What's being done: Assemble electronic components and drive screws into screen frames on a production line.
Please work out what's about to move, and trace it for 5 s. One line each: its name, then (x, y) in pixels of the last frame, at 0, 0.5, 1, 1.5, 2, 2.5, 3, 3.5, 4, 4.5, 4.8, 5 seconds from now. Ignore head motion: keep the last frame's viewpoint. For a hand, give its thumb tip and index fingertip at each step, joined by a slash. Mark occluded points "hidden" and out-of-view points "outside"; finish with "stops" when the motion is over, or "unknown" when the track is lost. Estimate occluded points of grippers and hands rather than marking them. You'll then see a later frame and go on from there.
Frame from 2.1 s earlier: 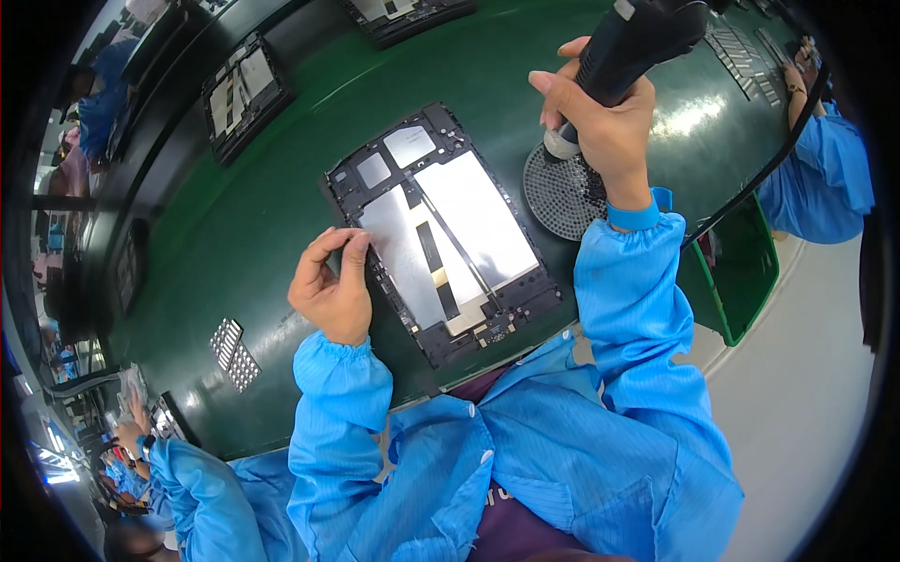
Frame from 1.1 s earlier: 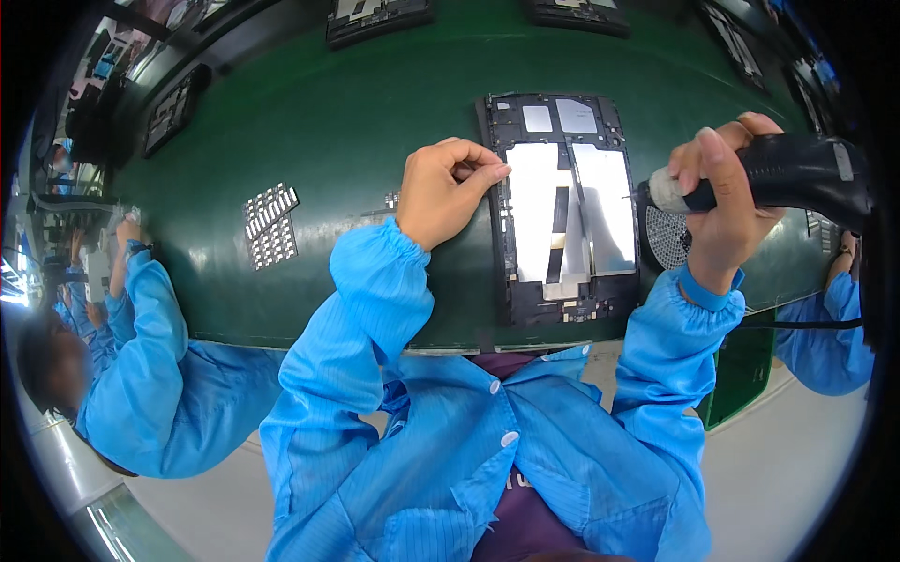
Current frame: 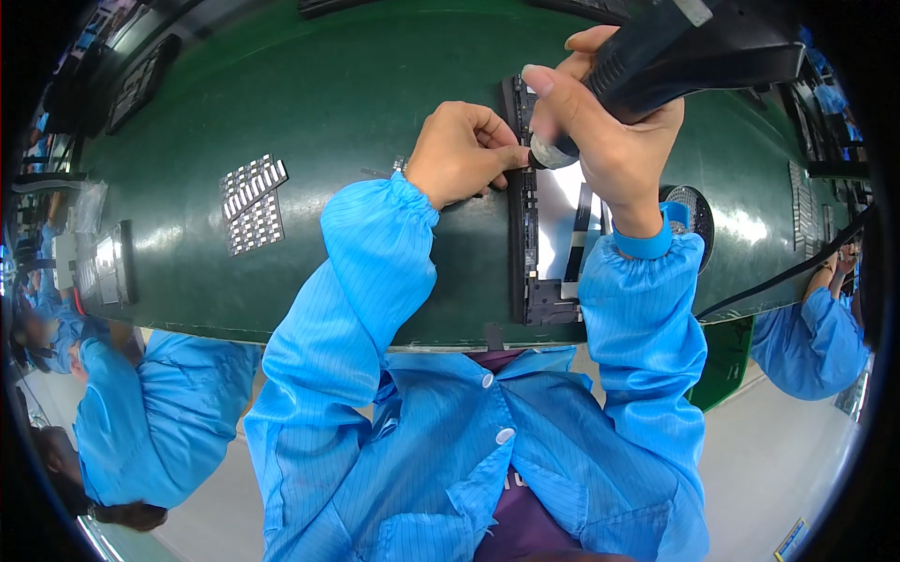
black electric screwdriver: (650, 67) (657, 71) (811, 210) (783, 186) (781, 171) (713, 66) (642, 25) (618, 39) (764, 137) (775, 165) (650, 130) (652, 138)
black and silver screen frame: (565, 205) (565, 205) (565, 205) (565, 205) (565, 205) (565, 205) (565, 205) (565, 205) (565, 205) (564, 129) outside outside
narrow strip of small circuit boards: hidden (421, 169) (424, 175) (427, 166) (444, 158) (406, 129) (408, 122) (403, 132) (394, 123) (385, 115) stops
left hand: (522, 155)/(510, 154) (388, 148)/(387, 126) (404, 180)/(394, 160) (400, 178)/(385, 167) (436, 173)/(429, 166) (405, 118)/(399, 109) (395, 103)/(399, 95) (384, 112)/(400, 100) (427, 138)/(433, 109) (525, 231)/(551, 204) (522, 36)/(531, 13) (520, 10)/outside
right hand: (538, 79)/(566, 39) (531, 86)/(552, 57) (778, 179)/(795, 157) (741, 155)/(754, 150) (731, 144)/(745, 139) (611, 57)/(637, 11) (532, 49)/(554, 13) (506, 70)/(521, 32) (711, 98)/(730, 64) (708, 135)/(732, 119) (607, 156)/(632, 145) (620, 158)/(646, 140)

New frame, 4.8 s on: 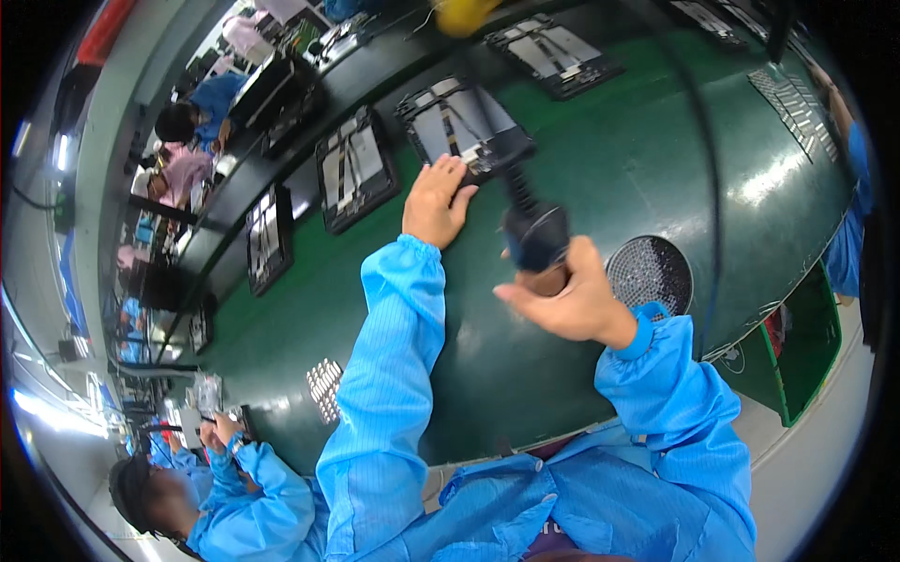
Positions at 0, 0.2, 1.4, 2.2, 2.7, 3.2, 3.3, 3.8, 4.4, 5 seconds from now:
black electric screwdriver: (536, 242) (541, 247) (531, 219) (714, 161) (707, 161) (725, 188) (708, 191) (576, 251) (445, 228) (452, 234)
black and silver screen frame: (461, 126) (454, 113) (412, 141) stops
black and silver screen frame: (354, 169) (354, 169) (345, 195) (531, 312) (542, 312) stops
left hand: (466, 187)/(461, 164) (457, 161)/(453, 140) (283, 248)/(276, 232) (487, 331)/(446, 280) (477, 300)/(471, 278) (471, 320)/(467, 311) (479, 321)/(477, 314) (484, 296)/(476, 293) (486, 297)/(478, 297) (416, 295)/(408, 291)
right hand: (505, 290)/(524, 266) (517, 284)/(531, 256) (511, 268)/(539, 229) (650, 184)/(669, 168) (643, 184)/(660, 166) (663, 188)/(677, 161) (647, 195)/(663, 165) (511, 267)/(522, 213) (410, 276)/(414, 241) (414, 290)/(412, 263)

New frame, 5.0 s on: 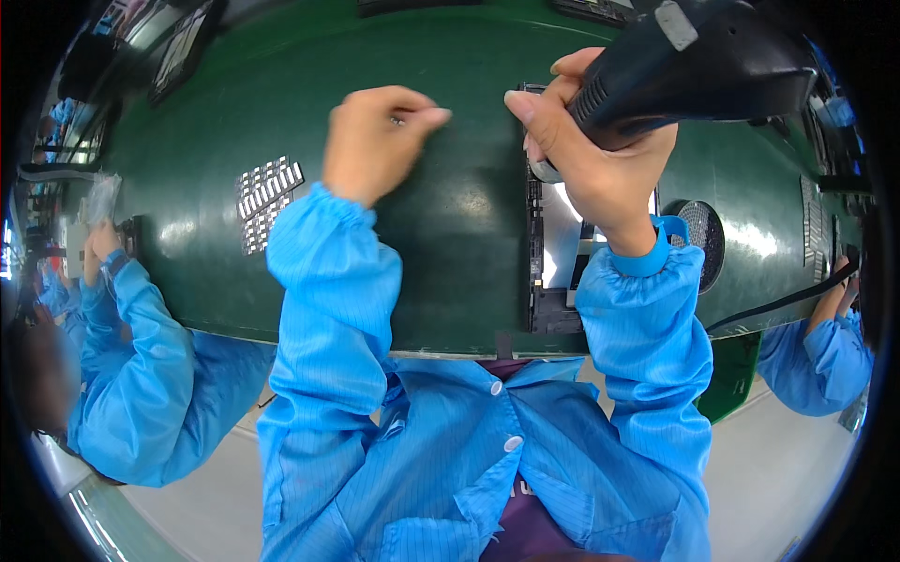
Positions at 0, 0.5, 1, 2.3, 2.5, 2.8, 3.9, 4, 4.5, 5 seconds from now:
black electric screwdriver: (654, 77) (761, 150) (812, 228) (796, 201) (818, 208) (721, 82) (642, 51) (645, 51) (784, 152) (789, 200)
black and silver screen frame: (579, 214) (579, 214) (579, 214) (579, 214) (579, 214) (579, 214) (579, 214) (579, 214) (579, 214) (588, 96)
narrow strip of small circuit boards: (425, 131) (442, 141) (442, 143) (439, 142) (385, 112) stops
left hand: (444, 121)/(428, 113) (430, 160)/(413, 140) (419, 165)/(409, 149) (439, 129)/(430, 114) (491, 164)/(494, 153) (427, 113)/(422, 105) (391, 101)/(403, 88) (391, 102)/(405, 87) (466, 145)/(459, 115) (561, 184)/(580, 153)
right hand: (524, 103)/(553, 68) (675, 111)/(714, 76) (770, 194)/(786, 185) (751, 163)/(766, 161) (776, 164)/(792, 149) (635, 71)/(657, 34) (526, 74)/(554, 38) (525, 77)/(551, 40) (722, 108)/(745, 80) (718, 159)/(743, 146)

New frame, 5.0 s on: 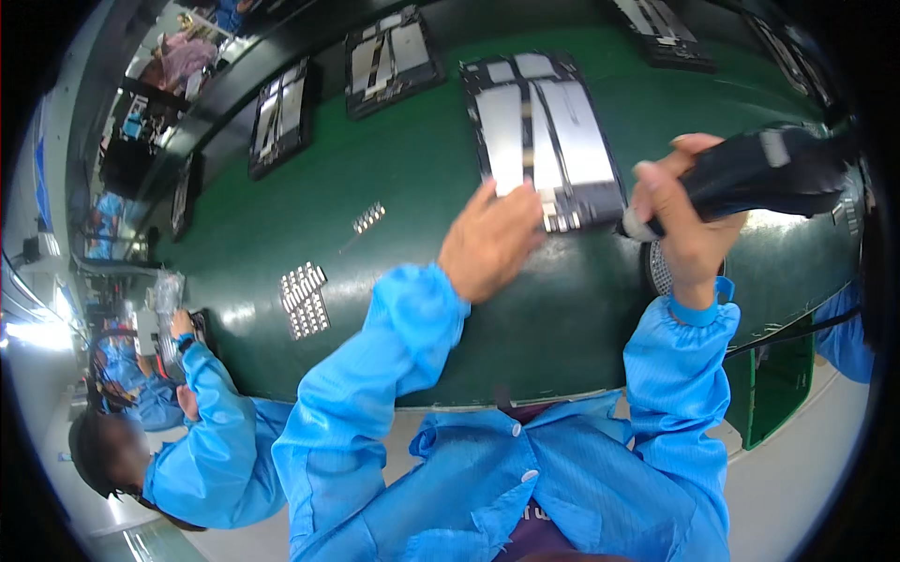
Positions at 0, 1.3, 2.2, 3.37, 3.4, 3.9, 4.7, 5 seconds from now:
black electric screwdriver: (745, 173) (572, 137) (763, 160) (768, 176) (760, 170) (561, 112) (520, 119) (535, 126)
black and silver screen frame: (541, 143) (419, 61) stops
black and silver screen frame: (391, 59) (367, 99) (560, 246) stops
left hand: (534, 238)/(538, 206) (228, 167)/(231, 127) (551, 352)/(572, 334) (488, 250)/(484, 244) (493, 247)/(488, 241) (506, 224)/(493, 220) (502, 223)/(488, 215) (440, 216)/(430, 201)
right hand: (645, 169)/(672, 138) (554, 181)/(598, 176) (707, 153)/(723, 139) (703, 157)/(725, 125) (687, 156)/(710, 121) (473, 164)/(487, 111) (445, 183)/(456, 146) (452, 187)/(462, 146)

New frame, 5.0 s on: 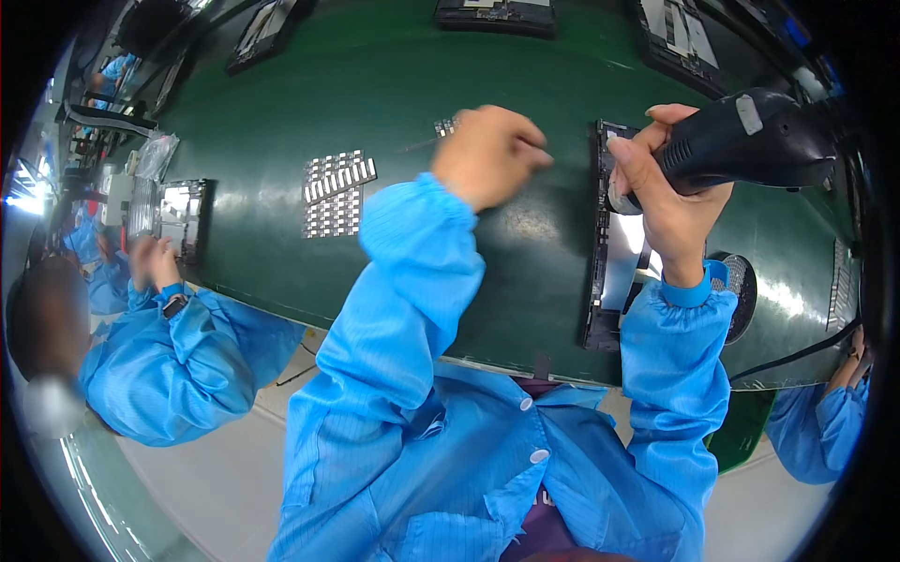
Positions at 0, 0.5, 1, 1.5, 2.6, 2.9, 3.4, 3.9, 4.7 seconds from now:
black electric screwdriver: (724, 140) (760, 174) (833, 283) (824, 259) (829, 231) (765, 144) (757, 143) (747, 141) (711, 106)
narrow strip of small circuit boards: (446, 128) (507, 159) (509, 157) (495, 149) hidden hidden (474, 144) stops
left hand: (533, 157)/(526, 137) (498, 170)/(484, 150) (496, 169)/(475, 154) (485, 165)/(466, 160) (507, 134)/(505, 129) (494, 129)/(502, 121) (596, 233)/(601, 212) (588, 221)/(586, 199) (549, 155)/(554, 154)
right hand: (615, 141)/(642, 110) (670, 146)/(701, 116) (800, 248)/(817, 241) (786, 223)/(798, 221) (780, 186)/(802, 166) (692, 127)/(713, 102) unknown

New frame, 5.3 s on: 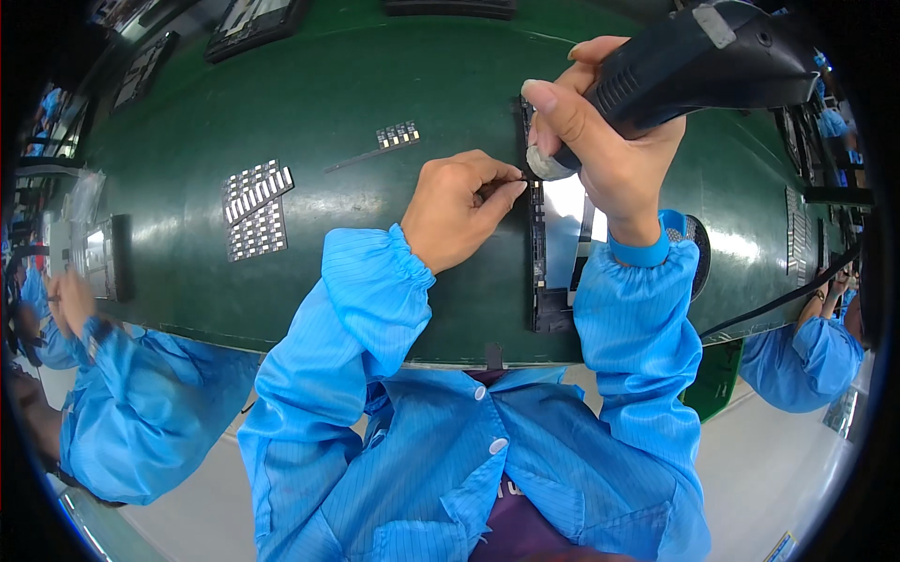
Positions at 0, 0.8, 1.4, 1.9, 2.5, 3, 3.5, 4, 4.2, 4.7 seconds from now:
black electric screwdriver: (654, 77) (647, 66) (640, 67) (701, 108) (772, 208) (685, 176) (652, 153) (644, 143) (654, 156) (792, 237)
black and silver screen frame: (579, 215) (579, 215) (579, 215) (579, 215) (601, 135) outside stops
black and silver screen frame: (450, 6) (450, 6) (450, 6) (450, 6) (450, 6) (450, 6) outside outside outside (586, 208)
left hand: (517, 190)/(514, 176) (468, 146)/(485, 132) (459, 151)/(484, 143) (446, 142)/(465, 132) (550, 232)/(567, 196) (393, 13)/outside (296, 9)/outside outside outside (514, 329)/(543, 285)
right hand: (541, 94)/(571, 46) (544, 80)/(571, 48) (536, 85)/(559, 55) (675, 74)/(665, 42) (788, 248)/(727, 151) (622, 194)/(637, 160) (623, 198)/(631, 167) (621, 185)/(633, 159) (630, 191)/(646, 169) (752, 206)/(769, 196)

